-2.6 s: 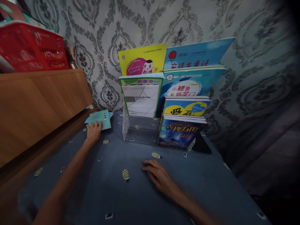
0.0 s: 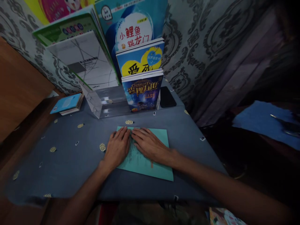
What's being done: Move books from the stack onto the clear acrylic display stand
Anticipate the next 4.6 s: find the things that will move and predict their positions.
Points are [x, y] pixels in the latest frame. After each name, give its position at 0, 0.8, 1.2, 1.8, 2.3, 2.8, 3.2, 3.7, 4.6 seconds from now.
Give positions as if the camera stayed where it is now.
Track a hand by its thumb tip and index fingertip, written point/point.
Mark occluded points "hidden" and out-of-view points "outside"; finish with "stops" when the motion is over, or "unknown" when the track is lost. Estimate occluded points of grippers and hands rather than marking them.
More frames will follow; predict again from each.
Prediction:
teal Journey to the West book: [144, 152] [143, 151] [140, 150] [141, 150] [143, 139] [143, 140] [143, 139] [143, 140] [146, 140]
right hand: [134, 142]/[127, 137] [160, 138]/[152, 133] [160, 137]/[152, 133] [160, 136]/[153, 132] [160, 136]/[154, 132] [157, 140]/[151, 135] [139, 170]/[133, 152] [160, 163]/[153, 146] [170, 156]/[164, 148]

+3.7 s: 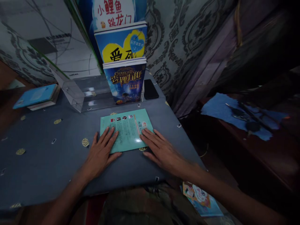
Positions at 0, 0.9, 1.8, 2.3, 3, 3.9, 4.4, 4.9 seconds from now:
teal Journey to the West book: [127, 131] [131, 130] [133, 129] stops
left hand: [120, 151]/[119, 132] [109, 126]/[112, 119] [113, 117]/[116, 113] [113, 117]/[117, 111] [145, 143]/[152, 136] [136, 152]/[150, 148] [119, 155]/[131, 151] [120, 155]/[131, 150]
right hand: [144, 151]/[137, 135] [152, 143]/[147, 137] [115, 117]/[111, 110] [141, 108]/[136, 104] [141, 108]/[135, 104] [141, 108]/[136, 104] [140, 109]/[135, 104] [142, 127]/[137, 118]

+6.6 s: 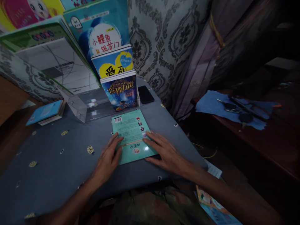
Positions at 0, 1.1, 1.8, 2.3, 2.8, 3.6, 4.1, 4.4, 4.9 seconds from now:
teal Journey to the West book: [134, 135] [141, 134] [119, 110] [120, 128] [120, 135] [123, 138] stops
right hand: [147, 157]/[142, 139] [159, 139]/[155, 126] [132, 115]/[130, 112] [132, 119]/[128, 124] [128, 125]/[127, 123] [133, 127]/[132, 125] [110, 134]/[106, 125] [115, 131]/[112, 122] [131, 115]/[125, 113]

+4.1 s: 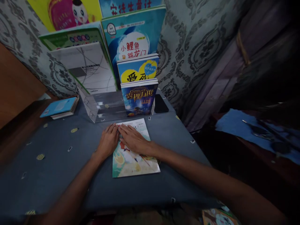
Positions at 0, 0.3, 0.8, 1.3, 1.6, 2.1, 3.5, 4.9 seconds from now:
left hand: [118, 132]/[120, 126] [118, 132]/[119, 126] [118, 132]/[120, 126] [135, 130]/[139, 125] [143, 136]/[149, 132] [146, 148]/[153, 144] [147, 175]/[148, 169] [121, 133]/[121, 132]
right hand: [120, 139]/[117, 129] [126, 137]/[124, 127] [145, 122]/[138, 120] [145, 121]/[138, 118] [145, 120]/[138, 118] [145, 121]/[138, 119] [137, 156]/[130, 141] [144, 146]/[145, 131]

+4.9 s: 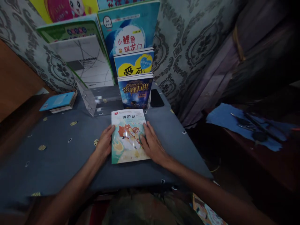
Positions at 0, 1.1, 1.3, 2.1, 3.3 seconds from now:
teal Journey to the West book: [130, 136] [126, 122] [125, 122] [124, 124] [112, 120]
left hand: [118, 125]/[119, 124] [104, 111]/[113, 110] [104, 111]/[112, 110] [101, 112]/[112, 110] [90, 109]/[99, 112]
right hand: [140, 136]/[141, 123] [141, 112]/[136, 113] [142, 112]/[136, 113] [139, 113]/[135, 114] [125, 107]/[122, 110]

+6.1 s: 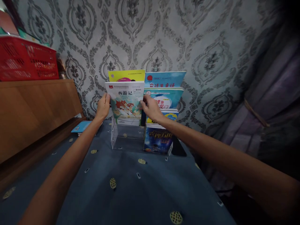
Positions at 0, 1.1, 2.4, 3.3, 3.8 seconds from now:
teal Journey to the West book: [126, 103] [127, 109] stops
left hand: [108, 94]/[111, 98] [114, 101]/[114, 103] [111, 88]/[111, 92] [116, 109]/[116, 104] [117, 111]/[116, 105]
right hand: [141, 101]/[138, 101] [140, 103]/[139, 91] [140, 103]/[138, 93] [143, 96]/[139, 89] [145, 96]/[138, 90]

